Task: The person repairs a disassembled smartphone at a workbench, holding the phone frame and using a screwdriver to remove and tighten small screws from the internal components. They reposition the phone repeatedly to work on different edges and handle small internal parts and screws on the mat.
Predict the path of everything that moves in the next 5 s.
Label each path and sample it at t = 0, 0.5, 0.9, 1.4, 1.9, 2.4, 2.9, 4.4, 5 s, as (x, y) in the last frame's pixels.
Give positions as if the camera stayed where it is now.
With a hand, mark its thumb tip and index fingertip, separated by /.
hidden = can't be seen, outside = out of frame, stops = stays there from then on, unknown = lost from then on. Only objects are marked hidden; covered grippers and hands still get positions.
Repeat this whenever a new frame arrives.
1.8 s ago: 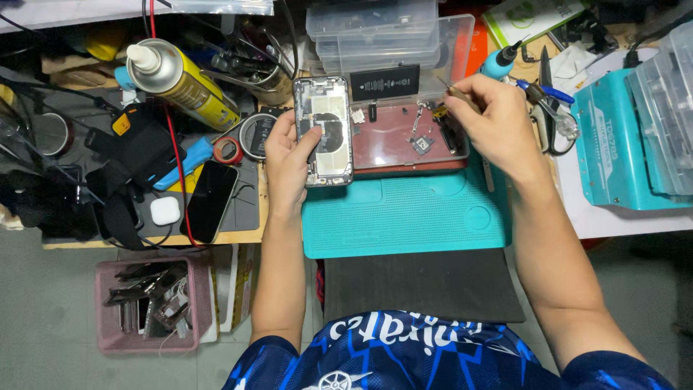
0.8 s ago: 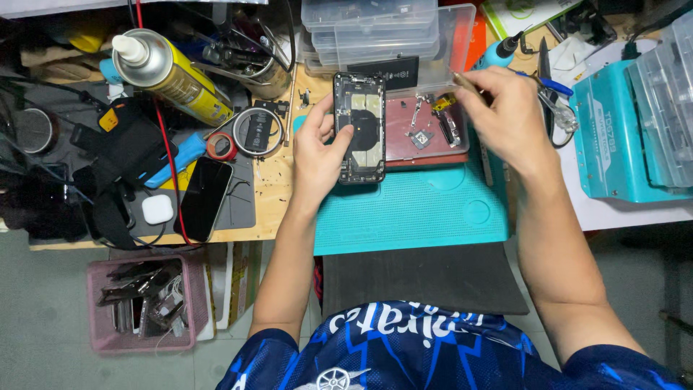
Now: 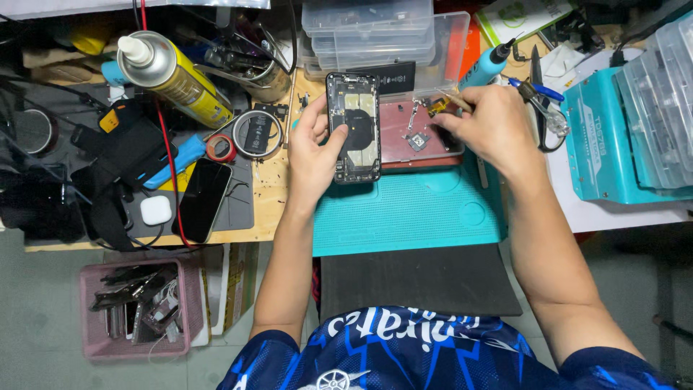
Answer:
opened smartphone frame: (354, 128) (340, 124) (336, 127) (336, 127) (328, 125) (357, 118) (394, 111) (315, 106) (320, 117)
slim bronze screwdriver: (458, 102) (434, 113) (418, 117) (410, 116) (402, 121) (464, 56) (466, 63) (439, 108) (440, 113)
thin silver metal bracket: (413, 117) (413, 117) hidden hidden hidden (437, 66) (424, 88) (426, 118) (397, 152)
left hand: (345, 128)/(333, 91) (330, 124)/(316, 89) (325, 127)/(310, 92) (324, 128)/(310, 94) (317, 129)/(290, 87) (354, 122)/(355, 103) (394, 118)/(391, 98) (310, 118)/(300, 88) (311, 126)/(306, 97)
right hand: (440, 122)/(457, 111) (425, 126)/(426, 114) (417, 123)/(409, 112) (411, 123)/(407, 112) (400, 128)/(403, 118) (445, 56)/(445, 52) (440, 72)/(437, 76) (452, 103)/(479, 107) (421, 119)/(426, 124)

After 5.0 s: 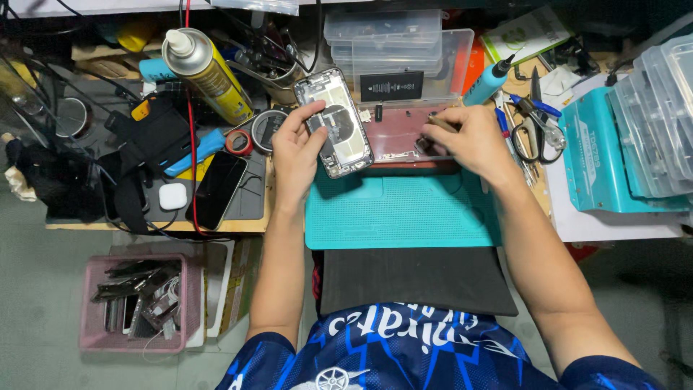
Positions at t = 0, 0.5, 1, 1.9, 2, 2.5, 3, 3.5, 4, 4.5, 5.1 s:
opened smartphone frame: (334, 122) (366, 133) (363, 138) (362, 136) (368, 136) (391, 141) (382, 140) (371, 136) stops
slim bronze screwdriver: (445, 125) (473, 106) (472, 91) (436, 134) (433, 135) (446, 154) (458, 173) stops
gold screwdriver with blue ring: hidden hidden hidden (544, 131) (544, 131) (544, 131) (544, 131) (544, 131) (575, 119) (596, 73) (525, 80)
left hand: (325, 130)/(322, 103) (354, 136)/(335, 93) (354, 136)/(340, 101) (348, 128)/(344, 100) (356, 130)/(351, 100) (383, 130)/(384, 102) (416, 145)/(417, 132) (396, 137)/(406, 120) (416, 146)/(421, 130) (414, 159)/(403, 146) (416, 141)/(413, 128)
right hand: (428, 129)/(432, 134) (468, 104)/(452, 84) (456, 92)/(451, 90) (431, 148)/(427, 132) (430, 151)/(426, 134) (478, 131)/(493, 136) (489, 148)/(492, 148) (493, 157)/(507, 154) (498, 170)/(501, 169) (500, 100)/(492, 102) (454, 115)/(459, 106)

